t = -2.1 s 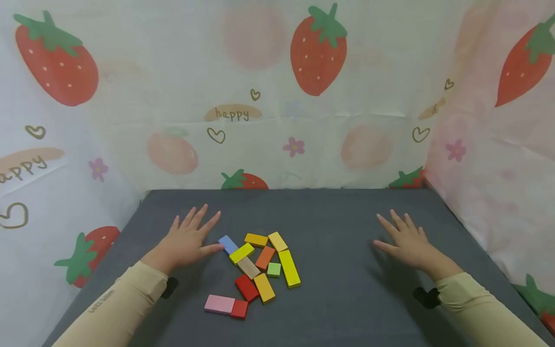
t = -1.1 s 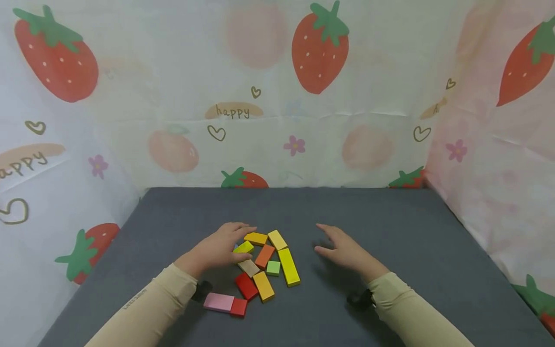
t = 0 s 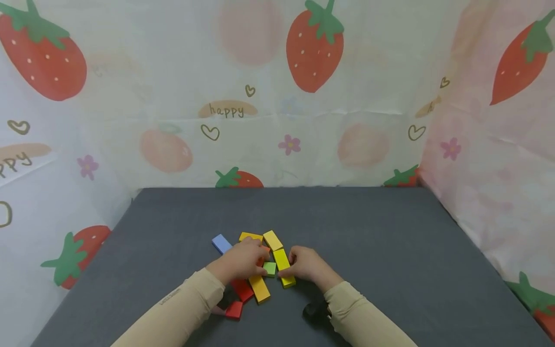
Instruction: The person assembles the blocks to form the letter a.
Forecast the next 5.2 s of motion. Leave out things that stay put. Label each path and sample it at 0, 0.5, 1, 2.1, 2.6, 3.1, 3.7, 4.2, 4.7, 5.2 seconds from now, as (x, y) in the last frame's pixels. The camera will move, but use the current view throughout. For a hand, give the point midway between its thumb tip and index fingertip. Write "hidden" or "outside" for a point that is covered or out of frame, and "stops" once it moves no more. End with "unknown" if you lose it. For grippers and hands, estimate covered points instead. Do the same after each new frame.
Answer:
small green block: (270, 269) (270, 273) (268, 269) (276, 252) (303, 260) (328, 271) (339, 276) (338, 282) stops
long yellow block: (284, 267) (284, 267) (283, 267) (302, 257) (326, 244) (339, 243) (337, 247) (333, 254) (333, 257) (333, 258)
left hand: (266, 263) (265, 264) (265, 261) (273, 246) (298, 252) (321, 262) (330, 266) (327, 273) stops
right hand: (282, 263) (281, 263) (281, 265) (299, 253) (321, 241) (332, 241) (332, 243) (327, 252) (330, 255) (329, 257)

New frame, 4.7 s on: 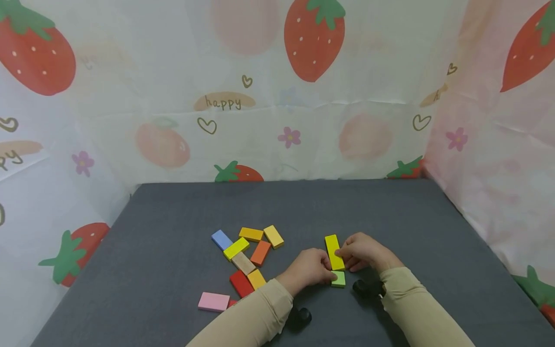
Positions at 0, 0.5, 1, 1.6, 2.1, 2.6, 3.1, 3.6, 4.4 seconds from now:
left hand: (326, 269) (326, 266) (326, 268) (326, 268) (321, 264) (285, 240) (266, 226) (273, 225) (275, 231)

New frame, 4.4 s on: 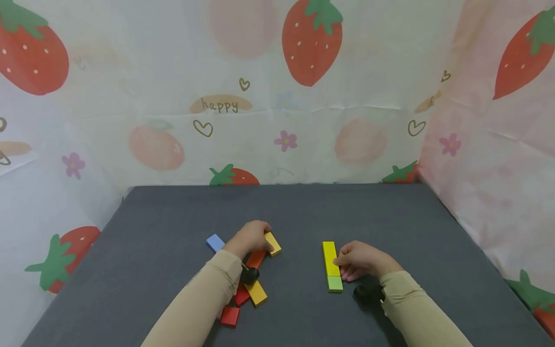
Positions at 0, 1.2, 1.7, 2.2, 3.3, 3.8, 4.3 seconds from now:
pale yellow block: (272, 244) (290, 240) (300, 236) (307, 239) (311, 242) stops
left hand: (271, 235) (282, 230) (291, 227) (297, 232) (300, 237) stops

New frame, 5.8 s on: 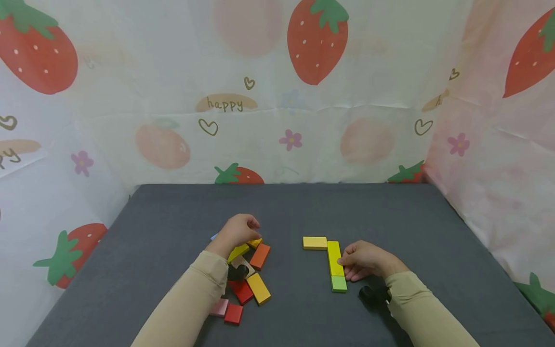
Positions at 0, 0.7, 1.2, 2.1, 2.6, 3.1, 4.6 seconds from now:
red-orange block: (260, 255) (260, 256) (263, 257) (273, 254) (282, 234) (288, 235) (292, 242)
left hand: (258, 229) (257, 246) (260, 253) (269, 247) (278, 229) (283, 229) (286, 235)

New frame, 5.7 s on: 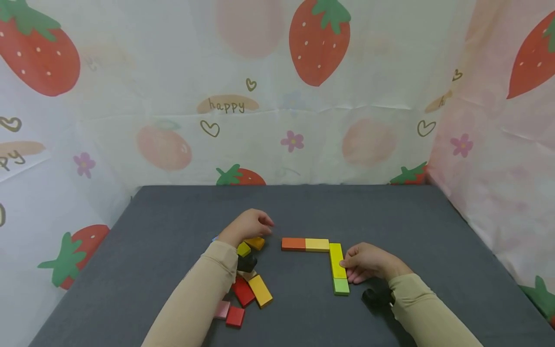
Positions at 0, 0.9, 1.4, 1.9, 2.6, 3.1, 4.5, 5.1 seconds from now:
golden yellow block: (255, 243) (253, 242) (253, 242) (252, 242) (265, 234) (287, 243) (338, 298) (341, 307)
left hand: (270, 226) (249, 232) (250, 234) (249, 235) (260, 233) (280, 242) (329, 285) (331, 298)

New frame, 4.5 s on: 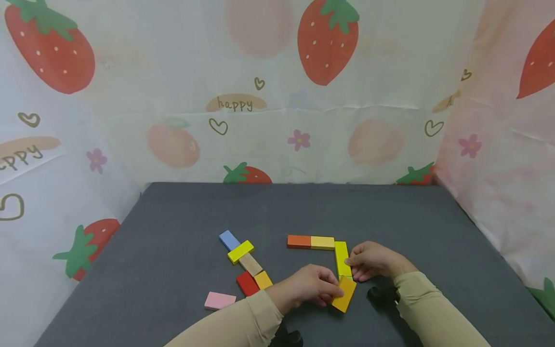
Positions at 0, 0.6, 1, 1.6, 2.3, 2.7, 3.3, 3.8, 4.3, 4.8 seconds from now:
golden yellow block: (344, 294) (347, 303) (348, 308) stops
left hand: (334, 282) (337, 295) (337, 298) (336, 304) (338, 302) (338, 302) (337, 300) (315, 276) (282, 259) (269, 271)

